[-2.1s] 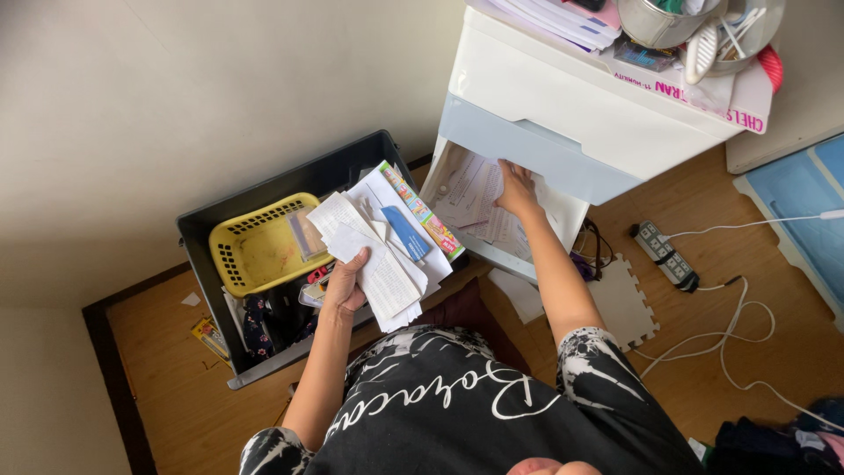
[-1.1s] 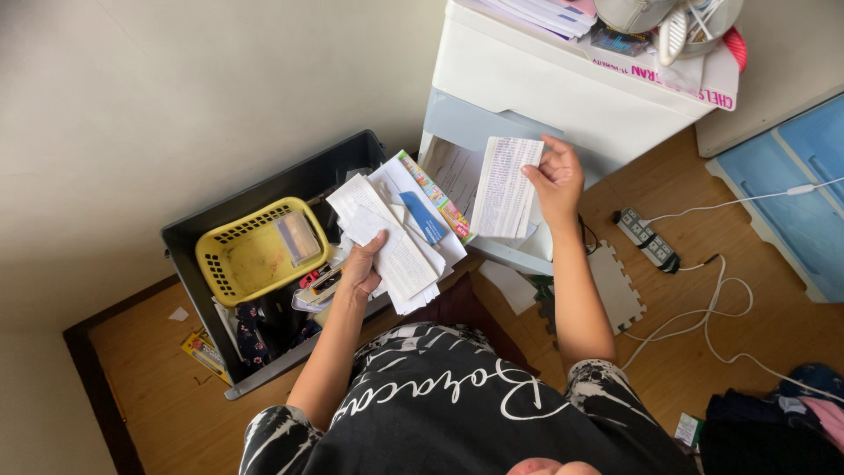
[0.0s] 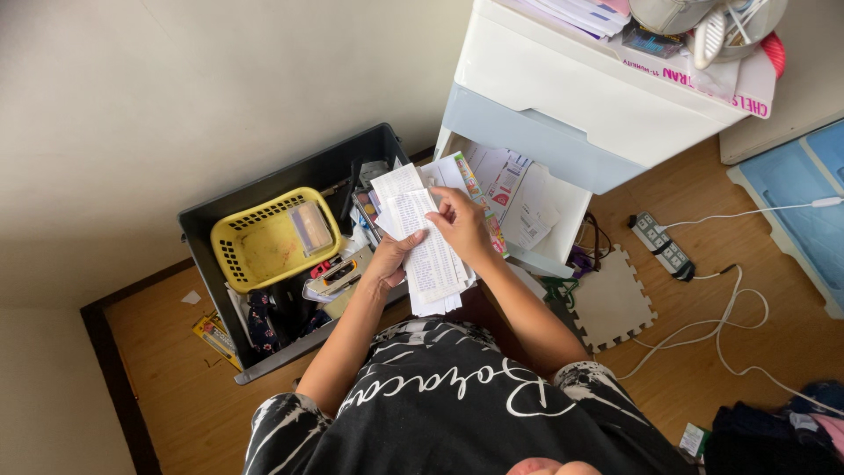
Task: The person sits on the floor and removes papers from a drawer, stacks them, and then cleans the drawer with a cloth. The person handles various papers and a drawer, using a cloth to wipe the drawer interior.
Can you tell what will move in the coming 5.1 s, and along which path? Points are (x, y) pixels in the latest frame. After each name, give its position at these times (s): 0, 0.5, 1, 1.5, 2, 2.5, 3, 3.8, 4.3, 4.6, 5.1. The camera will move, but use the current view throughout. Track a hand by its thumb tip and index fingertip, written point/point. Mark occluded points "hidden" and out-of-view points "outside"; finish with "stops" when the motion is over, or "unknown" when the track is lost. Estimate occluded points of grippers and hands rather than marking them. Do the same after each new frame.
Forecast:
stack of papers and envelopes: (433, 231) (401, 231) (382, 236) (379, 237) (395, 236) (393, 234) (398, 231) (402, 220) (410, 227) (417, 236) (425, 248)
narrow printed receipt: (427, 245) (395, 246) (372, 249) (371, 251) (387, 250) (384, 248) hidden hidden hidden hidden hidden
white sheet with blue bars: (508, 175) (508, 175) (508, 175) (505, 191) (529, 217) (530, 221) (548, 221) (552, 280) (507, 261) (499, 227) (479, 227)
red and white business proposal flyer: (505, 191) (505, 191) (505, 191) (514, 185) (530, 199) (509, 195) stops
left hand: (422, 235)/(423, 218) (387, 234)/(389, 223) (367, 239)/(368, 227) (365, 239)/(366, 229) (380, 237)/(383, 227) (377, 236)/(380, 226) (376, 239)/(385, 225) (385, 232)/(389, 219) (395, 237)/(400, 223) (404, 247)/(410, 231) (414, 254)/(420, 237)
right hand: (428, 215)/(432, 189) (486, 196)/(493, 183) (489, 193)/(509, 194) (517, 183)/(516, 180) (550, 223)/(556, 210) (543, 231)/(547, 208) (573, 234)/(579, 219) (567, 245)/(563, 227) (498, 227)/(497, 212) (482, 200)/(481, 180) (450, 180)/(448, 170)

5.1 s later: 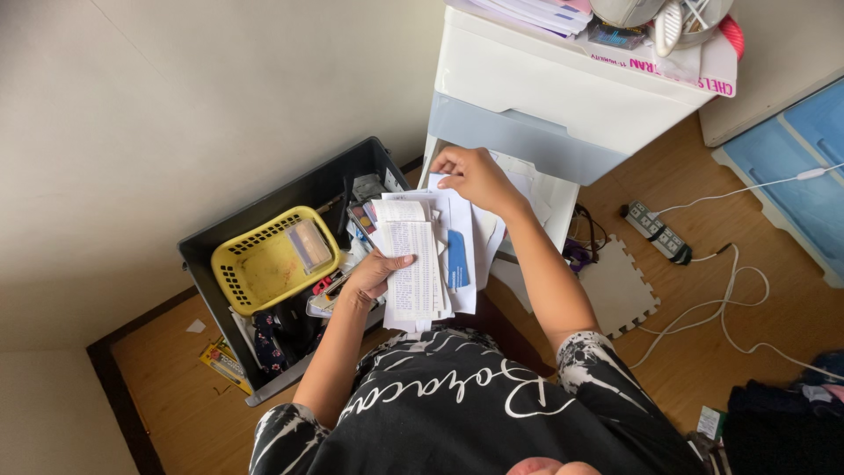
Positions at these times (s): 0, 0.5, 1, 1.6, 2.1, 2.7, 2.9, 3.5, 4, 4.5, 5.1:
stack of papers and envelopes: (422, 253) (418, 260) (400, 245) (389, 247) (378, 245) (380, 245) (388, 243) (393, 235) stops
white sheet with blue bars: (467, 227) (428, 230) (403, 196) hidden hidden hidden hidden hidden hidden hidden hidden
red and white business proposal flyer: (483, 193) (483, 193) (483, 193) (483, 193) (483, 193) (485, 184) (495, 179) hidden (516, 239) hidden hidden
left hand: (412, 259)/(416, 243) (399, 261)/(403, 244) (380, 259)/(380, 241) (368, 256)/(369, 241) (358, 256)/(362, 242) (361, 253)/(365, 239) (369, 253)/(373, 239) (375, 243)/(381, 231) stops
right hand: (440, 184)/(437, 175) (393, 189)/(390, 185) (429, 202)/(431, 210) (463, 196)/(464, 189) (495, 223)/(511, 189) (512, 199)/(517, 195) (519, 196)/(522, 194) (531, 196)/(535, 187) (547, 201)/(547, 206) (549, 198)/(557, 195) (532, 211)/(541, 207)

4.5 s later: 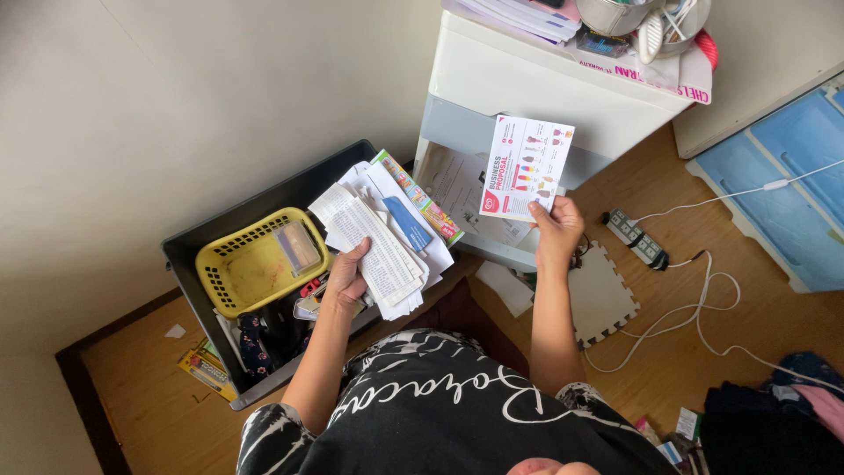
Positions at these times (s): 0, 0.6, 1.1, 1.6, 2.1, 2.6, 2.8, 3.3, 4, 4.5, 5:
stack of papers and envelopes: (384, 235) (385, 233) (380, 233) (373, 229) (370, 224) (369, 223) (372, 223) (375, 222) (386, 230) (392, 234) (354, 236)
red and white business proposal flyer: (526, 168) (517, 179) (482, 196) (460, 203) (461, 203) (465, 197) (470, 192) (442, 201) (422, 201) hidden hidden
left hand: (366, 242)/(371, 231) (366, 240)/(372, 229) (365, 242)/(370, 230) (365, 238)/(371, 227) (358, 235)/(365, 225) (355, 237)/(362, 226) (357, 238)/(365, 227) (365, 237)/(373, 227) (382, 244)/(384, 228) (380, 248)/(384, 234) (341, 249)/(345, 239)
right hand: (534, 202)/(542, 200) (517, 215)/(526, 211) (494, 230)/(506, 217) (479, 234)/(490, 218) (474, 237)/(486, 225) (478, 233)/(491, 228) (484, 230)/(496, 226) (461, 239)/(474, 229) (462, 233)/(467, 208) (435, 239)/(428, 216) (469, 206)/(476, 197)

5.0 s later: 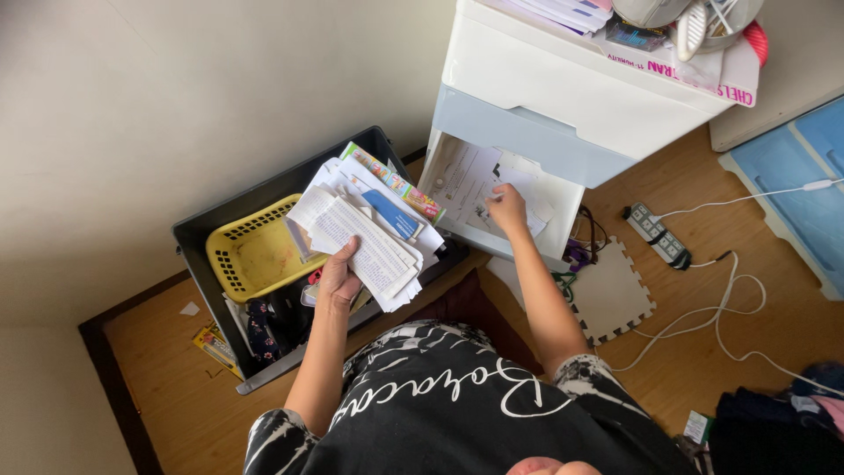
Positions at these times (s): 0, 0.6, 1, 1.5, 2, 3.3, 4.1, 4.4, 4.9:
stack of papers and envelopes: (368, 227) (348, 230) (355, 227) (365, 226) (370, 226) (374, 226) (372, 230) (376, 229) (384, 228)
white printed envelope: (468, 181) (461, 176) (486, 186) (480, 192) (475, 207) (490, 212) (484, 207) (482, 206) (496, 187)
left hand: (354, 240)/(359, 229) (335, 247)/(339, 235) (343, 243)/(345, 231) (353, 241)/(358, 231) (357, 240)/(361, 229) (359, 240)/(363, 228) (359, 243)/(363, 232) (361, 243)/(365, 230) (369, 240)/(373, 227)
right hand: (487, 199)/(494, 190) (463, 175)/(494, 158) (496, 166)/(496, 161) (492, 200)/(498, 183) (500, 217)/(491, 205) (543, 183)/(540, 175) (508, 234)/(522, 202) (507, 234)/(518, 208) (525, 202)/(528, 194)

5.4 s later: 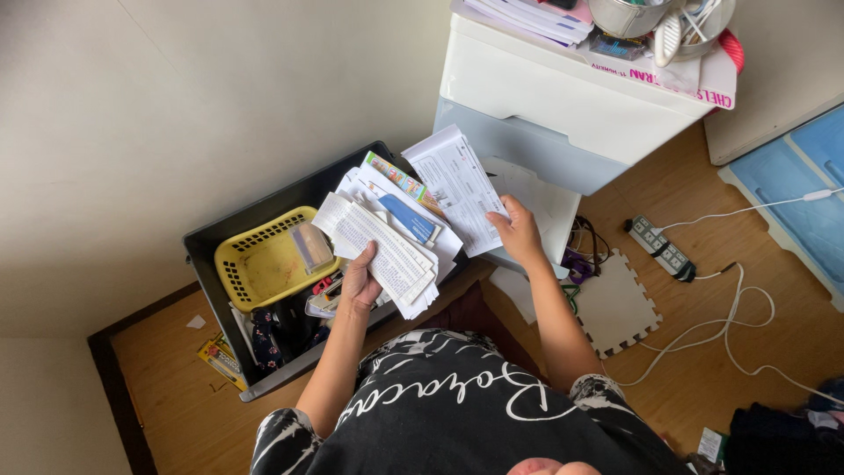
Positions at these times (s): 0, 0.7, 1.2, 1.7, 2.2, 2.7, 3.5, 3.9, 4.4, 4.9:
stack of papers and envelopes: (388, 234) (389, 232) (383, 234) (354, 239) (355, 241) (355, 242) (366, 240) (378, 239) (383, 236) (396, 242)
white printed envelope: (459, 190) (402, 197) hidden hidden hidden hidden hidden hidden hidden hidden
blank folded white paper: hidden (491, 202) (491, 202) (491, 202) (479, 204) (477, 206) (501, 197) (518, 180) (487, 181) (459, 189)
left hand: (372, 246)/(378, 235) (377, 249)/(379, 234) (372, 249)/(373, 233) (341, 256)/(344, 243) (343, 256)/(347, 243) (342, 258)/(346, 246) (349, 255)/(355, 243) (362, 252)/(367, 241) (369, 249)/(377, 237) (382, 259)/(387, 243)
right hand: (488, 214)/(489, 209) (451, 234)/(435, 204) (448, 231)/(430, 218) (492, 217)/(512, 201) (487, 216)/(495, 196) (485, 216)/(499, 191) (519, 200)/(512, 187) (543, 199)/(530, 182) (493, 226)/(498, 206) (459, 238)/(447, 222)

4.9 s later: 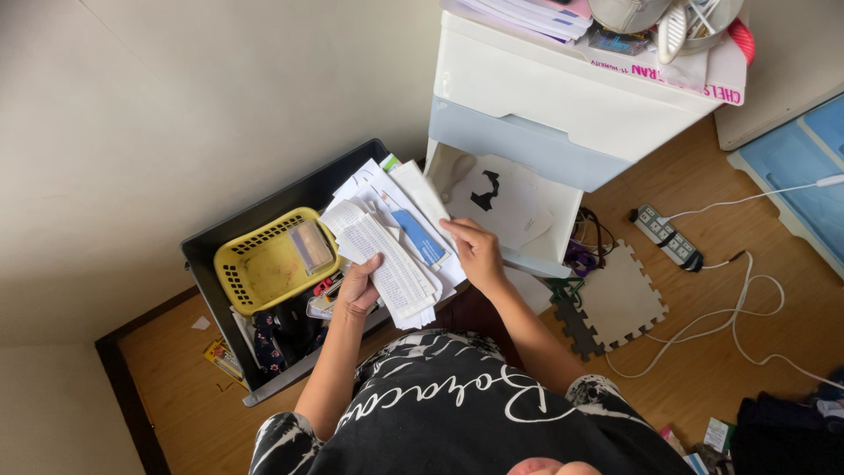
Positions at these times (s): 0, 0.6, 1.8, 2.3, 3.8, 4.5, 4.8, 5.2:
stack of papers and envelopes: (392, 240) (369, 242) (368, 244) (400, 233) (385, 240) (366, 244) stops
white-handled scissors: (455, 175) (455, 175) (474, 193) (647, 138) (718, 57) stops
left hand: (378, 258)/(383, 242) (353, 261)/(357, 246) (352, 261)/(357, 246) (380, 246)/(387, 232) (367, 252)/(369, 236) (352, 259)/(356, 245) stops
right hand: (454, 234)/(442, 219) (490, 203)/(487, 194) (498, 194)/(497, 187) (644, 163)/(665, 157) (758, 56)/(804, 32) (508, 211)/(531, 196) (506, 213)/(519, 186) (499, 211)/(511, 181)

